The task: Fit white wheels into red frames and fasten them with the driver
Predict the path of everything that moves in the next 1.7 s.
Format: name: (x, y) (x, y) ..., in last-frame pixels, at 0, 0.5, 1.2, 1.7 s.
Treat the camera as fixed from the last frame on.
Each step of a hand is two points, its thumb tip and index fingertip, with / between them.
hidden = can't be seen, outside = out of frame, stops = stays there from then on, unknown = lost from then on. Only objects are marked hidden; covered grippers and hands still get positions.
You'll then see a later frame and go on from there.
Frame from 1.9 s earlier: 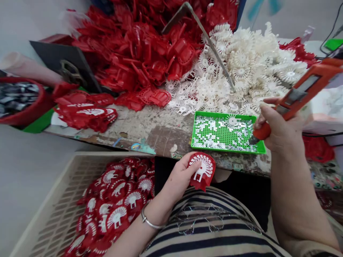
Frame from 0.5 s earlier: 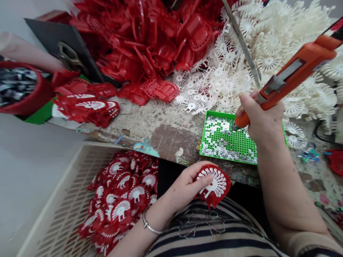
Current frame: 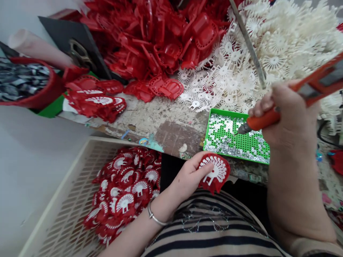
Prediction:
red frame with white wheels: (214, 172) (216, 174) (213, 184) (212, 185)
left hand: (216, 164)/(216, 157) (217, 163)/(216, 158) (213, 170)/(213, 167) (212, 172)/(213, 169)

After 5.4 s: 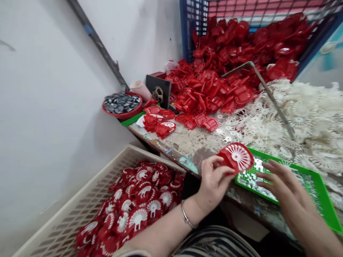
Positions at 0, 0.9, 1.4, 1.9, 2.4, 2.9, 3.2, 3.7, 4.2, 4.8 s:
red frame with white wheel: (236, 158) (223, 182) (230, 190) (242, 192) (247, 200) (244, 201) (245, 202) (244, 204) (252, 211) (257, 214)
white spoked wheel with legs: hidden hidden (292, 171) (286, 177) (239, 187) (237, 191) (237, 193) (235, 194) (241, 198) (243, 199)
left hand: (233, 174)/(234, 171) (218, 174)/(215, 166) (225, 182)/(220, 173) (231, 179)/(228, 173) (227, 175)/(235, 175) (234, 183)/(235, 179) (236, 185)/(237, 182) (235, 189)/(234, 182) (240, 192)/(239, 186) (235, 185)/(239, 186)
right hand: (272, 175)/(268, 163) (270, 165)/(267, 162) (280, 167)/(288, 165) (292, 176)/(287, 171) (241, 194)/(238, 175) (233, 201)/(238, 180) (234, 203)/(237, 182) (233, 205)/(235, 183) (269, 223)/(273, 194) (241, 211)/(246, 190)

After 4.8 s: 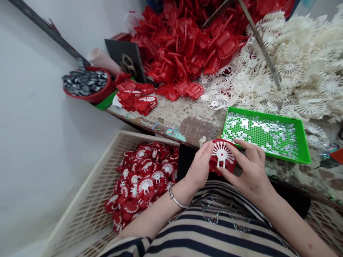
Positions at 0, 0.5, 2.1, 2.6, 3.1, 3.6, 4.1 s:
orange electric screwdriver: (337, 155) (337, 155) (337, 155) (337, 155) outside outside (312, 85)
red frame with white wheel: (222, 156) (221, 157) (218, 159) (219, 160) (224, 162) (227, 164) (224, 163)
white spoked wheel with legs: (222, 153) (222, 153) (220, 156) (220, 157) (225, 159) (227, 162) (224, 161)
left hand: (214, 141)/(220, 143) (211, 141)/(220, 142) (222, 152)/(221, 146) (222, 152)/(221, 147) (227, 153)/(224, 150) (230, 156)/(227, 152) (224, 156)/(223, 150)
right hand: (221, 162)/(226, 144) (221, 162)/(227, 144) (218, 169)/(223, 147) unknown

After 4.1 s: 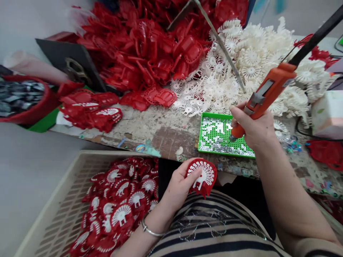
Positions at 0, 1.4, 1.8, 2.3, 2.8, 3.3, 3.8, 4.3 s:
orange electric screwdriver: (264, 99) (267, 123) hidden hidden hidden hidden hidden hidden
red frame with white wheel: (202, 176) (221, 177) (221, 183) (222, 187) (221, 191) (219, 193) (214, 183) (216, 183)
white spoked wheel with legs: (202, 174) (222, 176) (221, 181) (222, 185) (221, 189) (220, 190) (214, 179) (216, 179)
left hand: (202, 168)/(201, 161) (222, 174)/(228, 164) (221, 178)/(229, 169) (221, 185)/(229, 172) (222, 188)/(228, 175) (220, 189)/(226, 176) (216, 170)/(217, 166) (216, 169)/(218, 169)
right hand: (230, 108)/(236, 109) (239, 115)/(252, 113) (240, 129)/(251, 124) (247, 135)/(260, 129) (244, 142)/(258, 135) (246, 139)/(269, 139) (238, 155)/(257, 152) (229, 148)/(248, 149)

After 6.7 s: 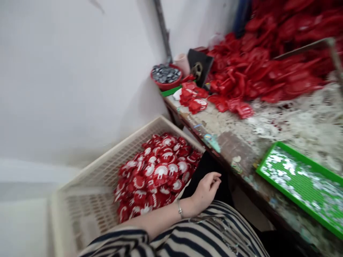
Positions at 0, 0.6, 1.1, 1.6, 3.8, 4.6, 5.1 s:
red plastic frame: hidden hidden hidden hidden (229, 164) (233, 176) (248, 172)
white spoked wheel: hidden hidden hidden hidden hidden outside (290, 169)
left hand: (219, 183)/(222, 177) (219, 179)/(220, 180) (214, 179)/(215, 180) (210, 174)/(212, 178) (224, 151)/(228, 154) (229, 157)/(234, 164) (239, 152)/(249, 162)

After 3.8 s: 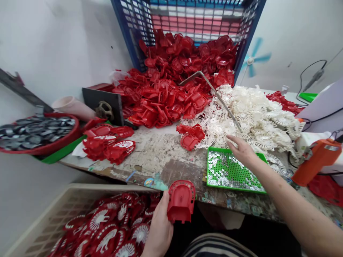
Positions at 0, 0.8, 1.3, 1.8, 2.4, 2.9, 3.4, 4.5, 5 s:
red plastic frame: (181, 201) (188, 212) (196, 200) (197, 205) (195, 201) (196, 205) (162, 180) (143, 166) (143, 166)
white spoked wheel: hidden (248, 140) (217, 177) (196, 196) (193, 195) (194, 199) (161, 176) (144, 160) (144, 160)
red plastic frame: (189, 141) (189, 141) (189, 141) (189, 141) (189, 141) (189, 141) (189, 141) (196, 161) (186, 176)
left hand: (168, 192)/(177, 187) (174, 198)/(187, 194) (178, 188)/(195, 185) (181, 187)/(198, 185) (191, 196)/(192, 187) (191, 199)/(189, 187) (153, 171)/(152, 165) (188, 171)/(191, 160) (181, 181)/(182, 170)
right hand: (228, 142)/(225, 137) (243, 144)/(247, 135) (222, 186)/(217, 167) (203, 201)/(192, 189) (195, 202)/(196, 179) (196, 201)/(194, 189) (203, 198)/(198, 190) (200, 168)/(200, 166) (206, 191)/(206, 183)

